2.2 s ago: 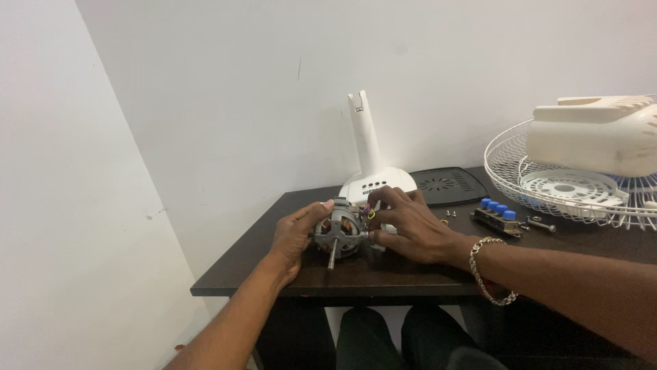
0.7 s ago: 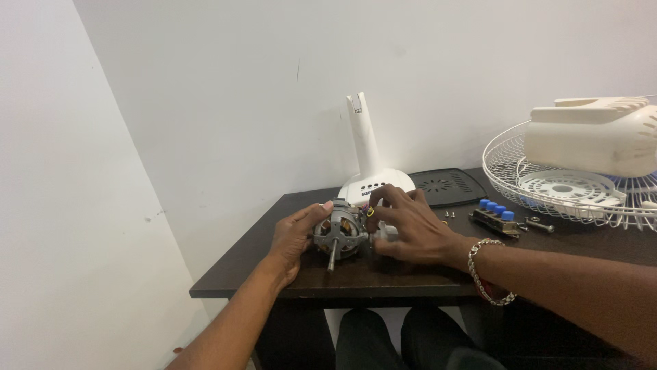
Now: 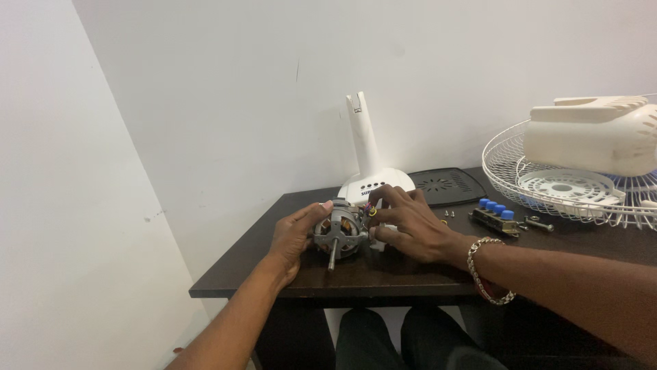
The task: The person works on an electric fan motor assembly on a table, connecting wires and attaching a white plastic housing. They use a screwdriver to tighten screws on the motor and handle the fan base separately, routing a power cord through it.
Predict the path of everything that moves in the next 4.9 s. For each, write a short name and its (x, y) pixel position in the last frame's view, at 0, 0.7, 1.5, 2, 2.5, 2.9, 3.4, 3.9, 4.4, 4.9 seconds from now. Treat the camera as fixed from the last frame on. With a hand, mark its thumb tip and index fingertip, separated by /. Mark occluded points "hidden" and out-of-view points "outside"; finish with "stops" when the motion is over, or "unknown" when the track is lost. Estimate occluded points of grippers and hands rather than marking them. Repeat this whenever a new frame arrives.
right hand: (373, 238)/(372, 232) (376, 245)/(377, 236) (380, 246)/(378, 231) (375, 238)/(370, 231) (374, 240)/(376, 234) (378, 245)/(376, 232) (379, 247)/(377, 230) (370, 247)/(372, 234) (374, 240)/(374, 236) (401, 253)/(406, 240)

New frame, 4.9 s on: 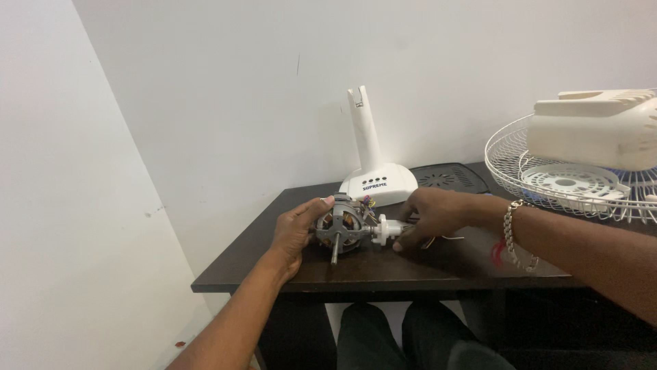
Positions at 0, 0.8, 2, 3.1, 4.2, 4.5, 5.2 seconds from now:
fan motor assembly with white bracket and wires: (346, 226) (343, 214) stops
left hand: (330, 203)/(334, 204) (325, 208)/(304, 198) (342, 223)/(324, 210) (326, 194)/(276, 163) (338, 188)/(328, 173) (338, 186)/(335, 172) (333, 191)/(335, 179)
right hand: (401, 248)/(406, 235) (384, 191)/(381, 176) (338, 162)/(321, 157) (333, 155)/(322, 157) (351, 224)/(366, 209) (357, 217)/(378, 168) (352, 224)/(376, 162)

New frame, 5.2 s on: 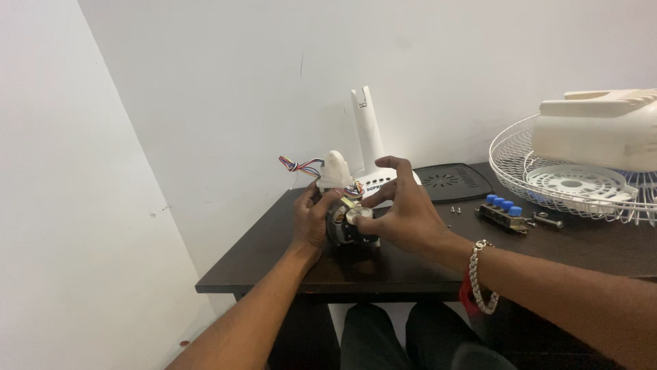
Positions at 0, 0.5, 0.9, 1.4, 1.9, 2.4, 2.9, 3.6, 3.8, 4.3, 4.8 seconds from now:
right hand: (357, 225)/(381, 162) (359, 226)/(382, 166) (356, 227)/(380, 169) (354, 235)/(369, 180) (354, 234)/(364, 197) (360, 230)/(365, 209) (360, 227)/(372, 179) (355, 230)/(383, 174) stops

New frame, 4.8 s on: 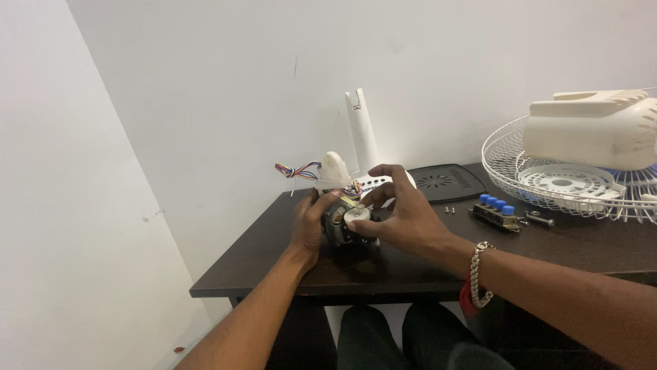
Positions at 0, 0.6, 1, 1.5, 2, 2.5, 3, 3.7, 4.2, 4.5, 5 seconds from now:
left hand: (333, 193)/(341, 189) (345, 209)/(335, 187) (349, 210)/(328, 185) (346, 208)/(340, 191) (331, 202)/(342, 189) (348, 199)/(340, 189) (351, 204)/(345, 187) (349, 204)/(344, 187) (353, 211)/(343, 186) stops
right hand: (354, 230)/(373, 176) (338, 168)/(345, 160) (345, 171)/(354, 164) (335, 171)/(349, 170) (371, 221)/(372, 209) (359, 229)/(364, 219) (363, 230)/(365, 218) (358, 230)/(365, 217) stops

